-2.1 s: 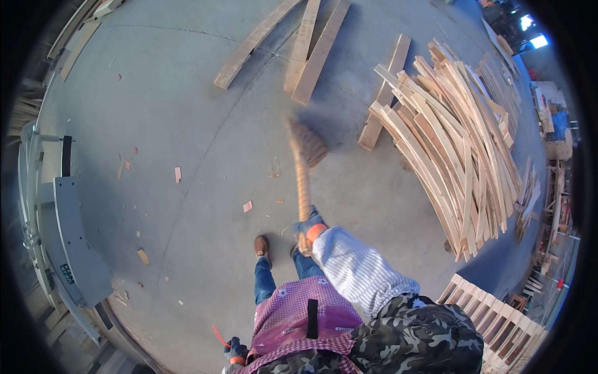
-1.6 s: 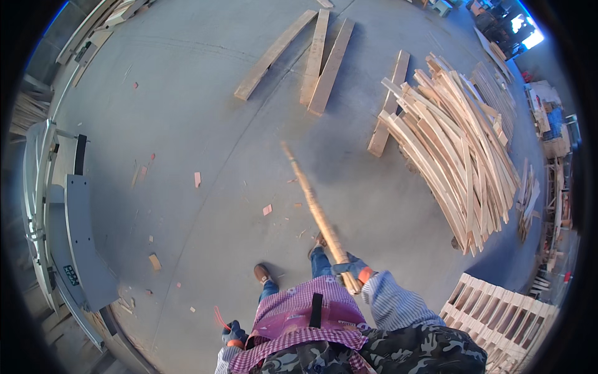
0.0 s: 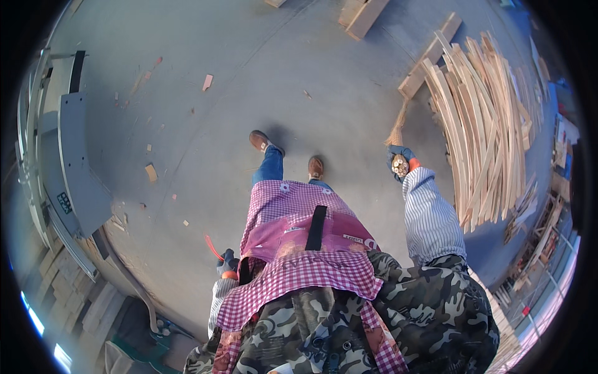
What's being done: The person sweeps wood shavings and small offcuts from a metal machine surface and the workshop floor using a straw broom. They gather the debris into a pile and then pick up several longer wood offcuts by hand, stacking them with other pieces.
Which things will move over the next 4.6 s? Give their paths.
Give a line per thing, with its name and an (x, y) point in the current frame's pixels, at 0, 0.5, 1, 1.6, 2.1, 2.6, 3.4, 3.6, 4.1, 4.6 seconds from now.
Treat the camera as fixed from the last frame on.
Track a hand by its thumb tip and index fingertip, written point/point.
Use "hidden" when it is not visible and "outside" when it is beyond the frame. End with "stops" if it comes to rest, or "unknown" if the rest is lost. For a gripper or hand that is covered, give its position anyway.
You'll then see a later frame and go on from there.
straw broom: (397, 134) (181, 67) (343, 67) (252, 43) (194, 42) (123, 108) (330, 195) (333, 182) (255, 180) (110, 137)
small green tool with red strap: (221, 261) (209, 250) (182, 223) (185, 221) (246, 240) (335, 213) (424, 122) (424, 88) (406, 99) (376, 115)
left hand: (229, 248)/(229, 251) (215, 236)/(216, 239) (190, 212)/(191, 215) (193, 208)/(195, 212) (243, 227)/(249, 229) (324, 203)/(335, 197) (406, 119)/(408, 111) (413, 88)/(414, 79) (384, 98)/(387, 88) (356, 116)/(361, 106)
right hand: (391, 146)/(392, 150) (191, 84)/(195, 90) (334, 106)/(343, 109) (243, 72)/(250, 75) (205, 57)/(210, 58) (138, 102)/(144, 105) (318, 167)/(312, 161) (319, 155)/(308, 151) (209, 153)/(205, 151) (98, 103)/(94, 105)

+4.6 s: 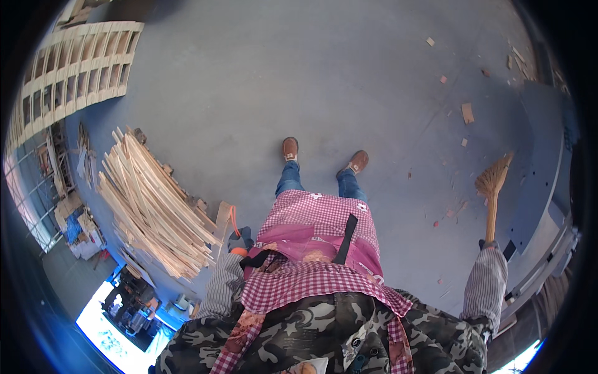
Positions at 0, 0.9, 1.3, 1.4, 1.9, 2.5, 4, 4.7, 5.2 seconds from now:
straw broom: (492, 194) (191, 128) (320, 60) (378, 67) (503, 161) (380, 1) (514, 167) (484, 25) (523, 114)
small green tool with red strap: (235, 234) (232, 257) (208, 221) (210, 207) (221, 144) (256, 59) outside outside outside
left hand: (248, 228)/(248, 232) (240, 244)/(242, 250) (223, 214)/(224, 222) (225, 199)/(225, 207) (240, 140)/(236, 146) (271, 56)/(267, 59) outside outside/(399, 0) outside
right hand: (483, 242)/(488, 240) (228, 147)/(230, 129) (362, 107)/(371, 92) (414, 126)/(423, 113) (491, 199)/(499, 199) (409, 36)/(413, 34) (505, 191)/(505, 199) (501, 65)/(499, 72) (520, 144)/(516, 151)

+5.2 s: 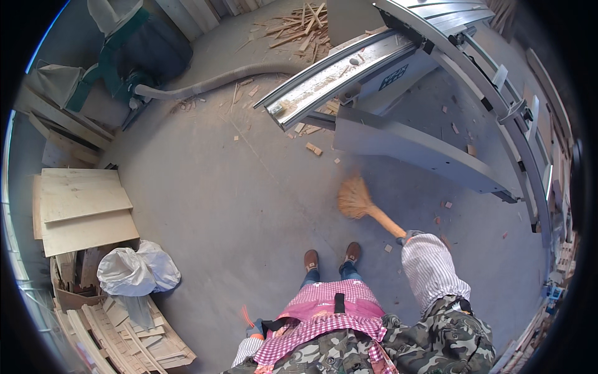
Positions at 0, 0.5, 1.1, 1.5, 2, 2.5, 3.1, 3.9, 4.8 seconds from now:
straw broom: (372, 210) (424, 278) (427, 226) (386, 218) (260, 190) (221, 128) (224, 79) (256, 21) (250, 7)
small green tool with red strap: (251, 325) (255, 298) (251, 310) (257, 326) (223, 296) (192, 254) (159, 171) (217, 24) outside
left hand: (258, 319)/(258, 323) (262, 293)/(263, 298) (253, 304)/(258, 309) (253, 319)/(261, 321) (208, 280)/(212, 283) (186, 241)/(189, 245) (161, 162)/(162, 167) (225, 15)/(230, 20) outside
right hand: (398, 245)/(404, 242) (408, 320)/(406, 322) (421, 249)/(419, 252) (383, 238)/(383, 242) (258, 206)/(258, 217) (212, 135)/(217, 142) (208, 70)/(207, 77) (239, 7)/(237, 12) outside

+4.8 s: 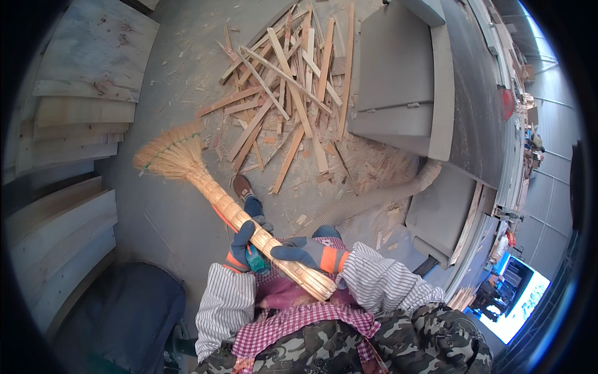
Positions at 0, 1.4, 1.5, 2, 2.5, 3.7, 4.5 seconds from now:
straw broom: (224, 206) (235, 149) (237, 154) (235, 155) (231, 141) stops
small green tool with red strap: (256, 261) (280, 178) (279, 181) (283, 183) (273, 182) (219, 195) (211, 218)
long splintered plywood strip: (286, 79) (280, 80) (279, 85) (280, 89) (251, 110) (295, 183) (290, 228)
left hand: (249, 224)/(262, 222) (273, 158)/(274, 160) (269, 161)/(273, 164) (274, 166)/(273, 169) (264, 165)/(266, 164) (205, 161)/(216, 166) (223, 191)/(210, 180)
right hand: (282, 252)/(278, 250) (306, 115)/(311, 110) (300, 118)/(300, 119) (300, 130)/(305, 130) (308, 148)/(311, 142) (421, 246)/(424, 240) (468, 207)/(465, 199)

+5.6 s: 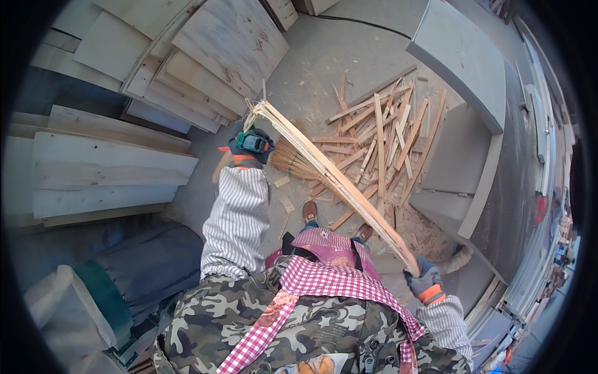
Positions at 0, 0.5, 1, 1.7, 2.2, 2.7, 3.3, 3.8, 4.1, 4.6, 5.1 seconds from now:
small green tool with red strap: (252, 143) (245, 140) (328, 150) (308, 155) (348, 187) (347, 194) (336, 199) (330, 203) (330, 216) (313, 214) (335, 228)
long splintered plywood strip: (297, 142) (295, 130) (359, 116) (387, 85) (362, 125) (363, 120) (349, 156) (355, 192) (350, 195) (335, 192) (334, 188)
left hand: (240, 121)/(254, 126) (224, 108)/(237, 102) (305, 105)/(320, 108) (336, 141)/(319, 109) (375, 171)/(387, 156) (373, 175)/(384, 157) (354, 162)/(360, 163) (344, 158)/(362, 160) (335, 174)/(358, 172) (326, 172)/(338, 170) (344, 200)/(347, 195)
right hand: (406, 273)/(412, 267) (392, 308)/(382, 302) (386, 248)/(376, 243) (436, 251)/(418, 251) (407, 205)/(376, 232) (385, 153)/(385, 161) (377, 154)/(381, 159) (369, 178)/(366, 169) (374, 191)/(387, 175) (365, 279)/(372, 250) (355, 289)/(367, 269)

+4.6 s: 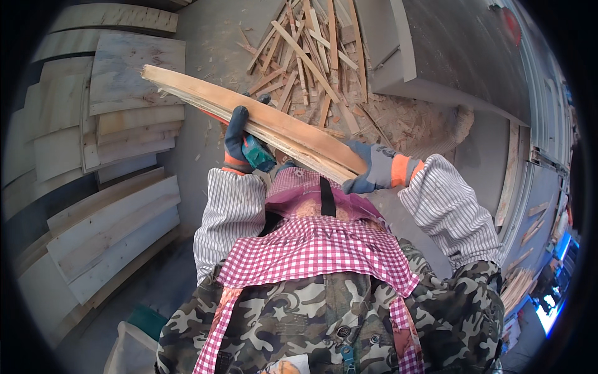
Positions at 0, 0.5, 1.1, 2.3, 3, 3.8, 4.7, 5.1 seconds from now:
small green tool with red strap: (258, 154) (291, 155) (297, 177) (302, 160) (303, 156) (305, 151) (258, 120) (261, 121)
long splintered plywood strip: (260, 122) (272, 118) (279, 146) (272, 121) (271, 112) (279, 114) (239, 82) (246, 88)
long tan wood strip: (306, 61) (306, 61) (306, 61) (303, 87) (319, 43) (315, 48) (325, 19) (306, 14)
left hand: (239, 110)/(256, 101) (283, 123)/(288, 116) (294, 154)/(302, 151) (304, 144)/(302, 145) (302, 136)/(300, 137) (300, 130)/(300, 129) (252, 102)/(252, 99) (259, 102)/(255, 100)
right hand: (347, 189)/(345, 154) (354, 203)/(360, 176) (333, 150)/(333, 146) (330, 139)/(344, 139) (341, 68)/(353, 64) (358, 140)/(362, 130) (359, 58)/(367, 41) (347, 65)/(357, 48)

